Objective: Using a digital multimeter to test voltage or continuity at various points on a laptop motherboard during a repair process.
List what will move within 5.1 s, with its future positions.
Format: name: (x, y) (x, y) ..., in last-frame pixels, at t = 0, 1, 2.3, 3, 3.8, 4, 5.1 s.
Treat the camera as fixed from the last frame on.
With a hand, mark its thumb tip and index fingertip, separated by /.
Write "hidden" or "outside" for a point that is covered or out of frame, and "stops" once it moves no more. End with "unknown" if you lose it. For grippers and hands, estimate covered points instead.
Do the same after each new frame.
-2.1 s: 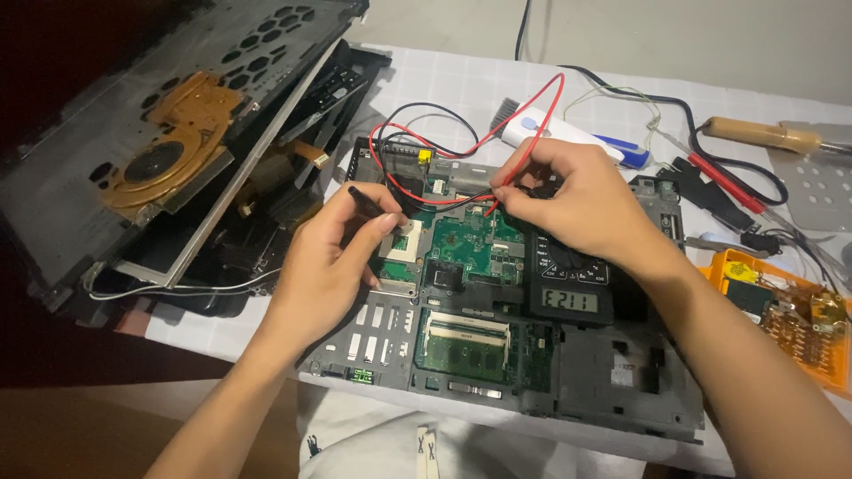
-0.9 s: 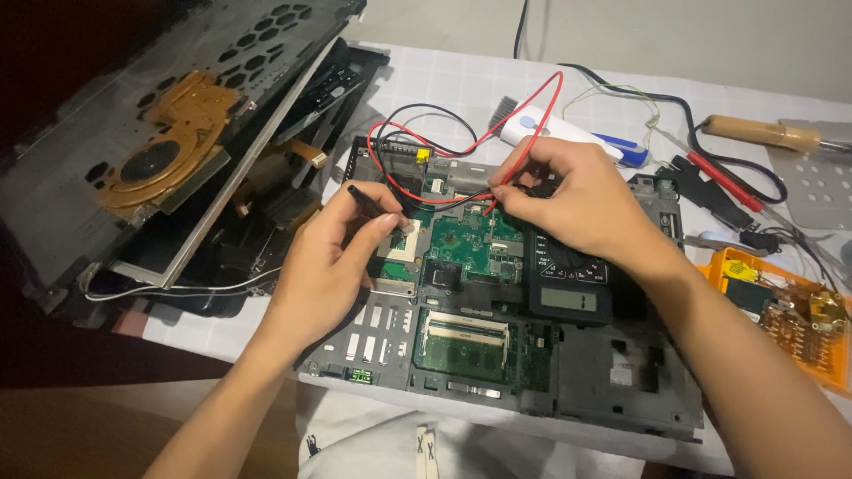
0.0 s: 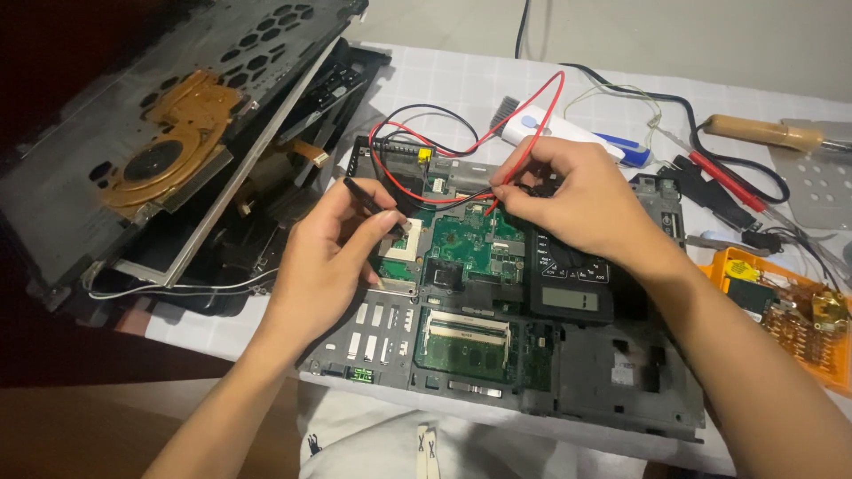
black multimeter probe: (371, 205) (378, 212) (372, 211) (370, 210) (361, 205) (348, 211) (353, 228)
left hand: (388, 215)/(393, 210) (395, 223)/(402, 218) (390, 220)/(400, 211) (389, 220)/(399, 211) (380, 215)/(387, 207) (367, 224)/(375, 211) (370, 239)/(368, 236)

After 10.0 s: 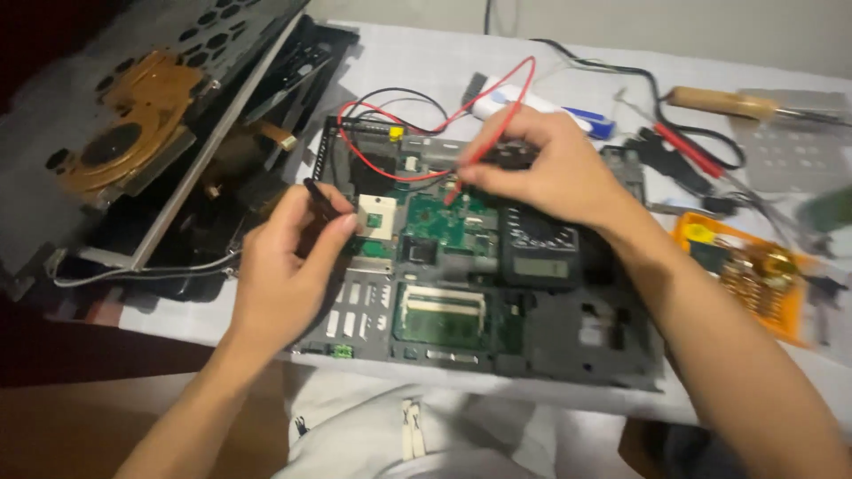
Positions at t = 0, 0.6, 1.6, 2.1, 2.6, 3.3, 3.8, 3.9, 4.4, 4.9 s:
black digital multimeter: (539, 233) (557, 229) (403, 251) stops
red multimeter probe: (473, 165) (637, 103) (543, 143) (528, 150) (521, 154) (516, 160) (511, 167) stops
black multimeter probe: (324, 204) (508, 166) (380, 55) (470, 126) (454, 117) (454, 123) (467, 135) stops
left hand: (347, 219)/(342, 215) (636, 300)/(532, 204) (408, 28)/(450, 33) (499, 142)/(506, 145) (482, 119)/(475, 129) (480, 128)/(478, 131) (489, 149)/(486, 159) (491, 148)/(486, 160) (491, 145)/(489, 153) (490, 146)/(491, 152)
right hand: (461, 175)/(469, 168) (654, 81)/(654, 92) (537, 147)/(538, 138) (522, 149)/(525, 143) (517, 152)/(519, 147) (512, 160)/(514, 155) (505, 171)/(513, 164) (503, 169)/(513, 163) (504, 172)/(509, 167) (507, 174)/(509, 171)

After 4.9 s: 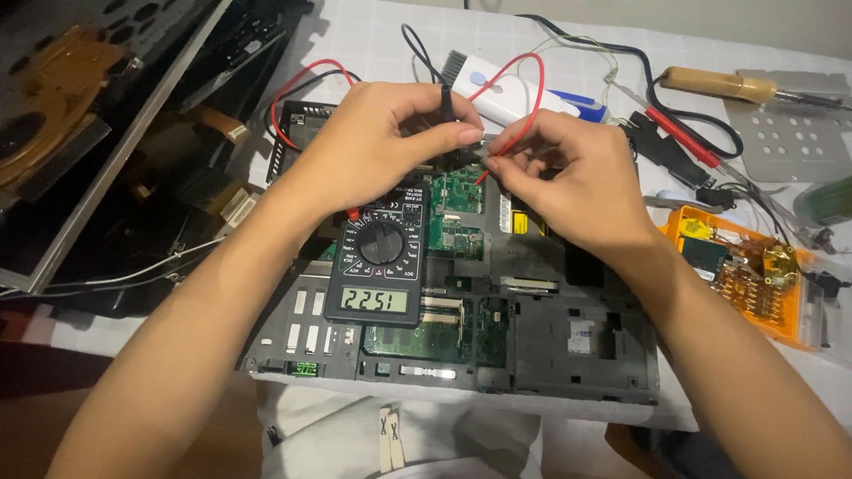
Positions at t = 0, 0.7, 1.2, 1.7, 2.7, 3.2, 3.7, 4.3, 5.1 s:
black multimeter probe: (449, 117) (449, 118) (448, 116) (447, 117) outside (303, 2) (424, 85) (446, 105) (459, 124)
left hand: (474, 132)/(475, 139) (477, 132)/(476, 136) (475, 131)/(472, 142) (475, 132)/(475, 137) outside outside (448, 94)/(439, 80) (466, 126)/(457, 111) (472, 152)/(489, 118)

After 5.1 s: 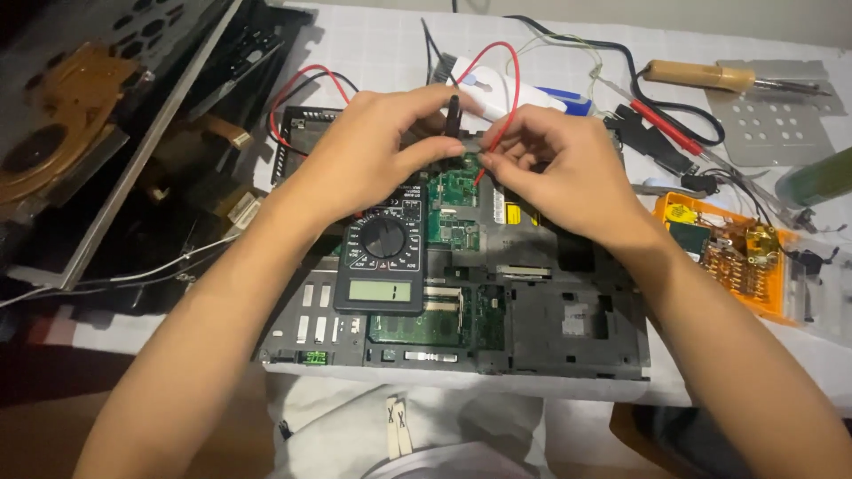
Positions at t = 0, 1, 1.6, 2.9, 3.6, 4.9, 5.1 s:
black digital multimeter: (382, 245) (392, 187) (384, 193) stops
black multimeter probe: (451, 122) (455, 129) (456, 101) (451, 117) stops
left hand: (464, 149)/(479, 116) (356, 191)/(439, 191) (461, 120)/(466, 115) (455, 123)/(465, 109) stops

